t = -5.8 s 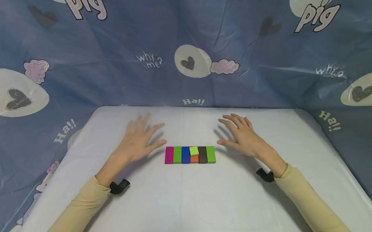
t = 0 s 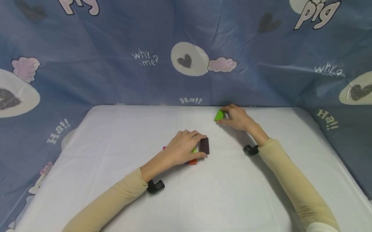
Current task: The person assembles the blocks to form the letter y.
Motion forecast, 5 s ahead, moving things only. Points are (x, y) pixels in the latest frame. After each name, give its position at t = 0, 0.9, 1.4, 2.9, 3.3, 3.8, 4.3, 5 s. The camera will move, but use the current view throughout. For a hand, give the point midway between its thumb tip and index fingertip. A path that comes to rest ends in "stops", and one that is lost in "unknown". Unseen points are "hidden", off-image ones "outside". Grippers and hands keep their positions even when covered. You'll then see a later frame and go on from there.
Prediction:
dark brown rectangular block: (205, 146) (204, 134) (205, 130) (212, 129) stops
left hand: (203, 146) (202, 135) (203, 131) (210, 129) (209, 129) (209, 131) (210, 130) (202, 131)
right hand: (216, 115) (216, 115) (217, 114) (215, 116) (215, 117) (215, 120) (213, 123) (212, 125)

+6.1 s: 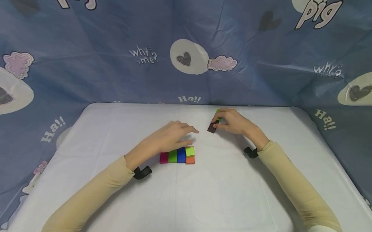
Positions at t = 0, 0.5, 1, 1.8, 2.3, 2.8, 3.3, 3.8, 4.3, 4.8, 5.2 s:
small lime square block: (190, 151) (190, 151) (190, 151) (192, 146) (197, 140) (204, 137) (208, 138) (207, 138) (210, 136) stops
left hand: (191, 139) (189, 153) (187, 154) (190, 148) (194, 141) (201, 139) (204, 141) (202, 140) (203, 143) (204, 141) (200, 141)

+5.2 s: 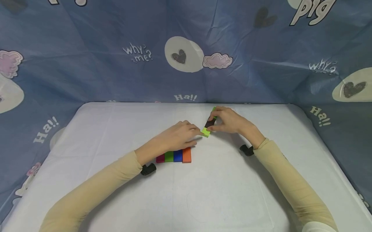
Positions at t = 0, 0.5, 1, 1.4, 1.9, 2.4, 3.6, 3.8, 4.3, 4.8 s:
orange rectangular block: (187, 155) (187, 155) (187, 155) (187, 155) (187, 153) (187, 153) (190, 126) (191, 125) (196, 122) (197, 122)
left hand: (196, 140) (188, 150) (187, 158) (185, 155) (183, 155) (183, 154) (185, 129) (187, 126) (191, 123) (193, 124)

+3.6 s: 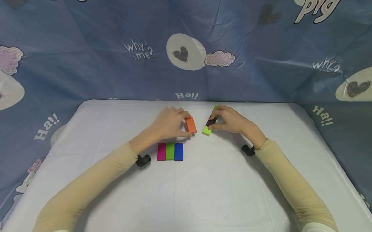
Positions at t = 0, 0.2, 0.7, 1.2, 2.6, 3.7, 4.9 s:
orange rectangular block: (191, 125) (192, 123) (197, 121) stops
left hand: (187, 127) (188, 125) (193, 122) (194, 122) (189, 120) (179, 148) (177, 151)

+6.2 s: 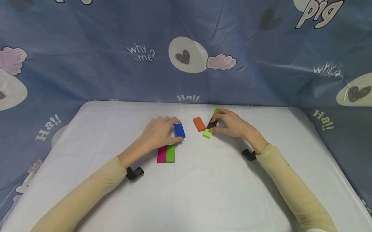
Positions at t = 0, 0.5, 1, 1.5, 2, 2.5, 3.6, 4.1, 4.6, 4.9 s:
blue rectangular block: (180, 131) (181, 120) (183, 115) (186, 112) (189, 113) (193, 113) stops
left hand: (177, 132) (179, 121) (181, 116) (185, 113) (186, 113) (190, 115) (192, 118) (185, 123) (176, 135) (174, 148)

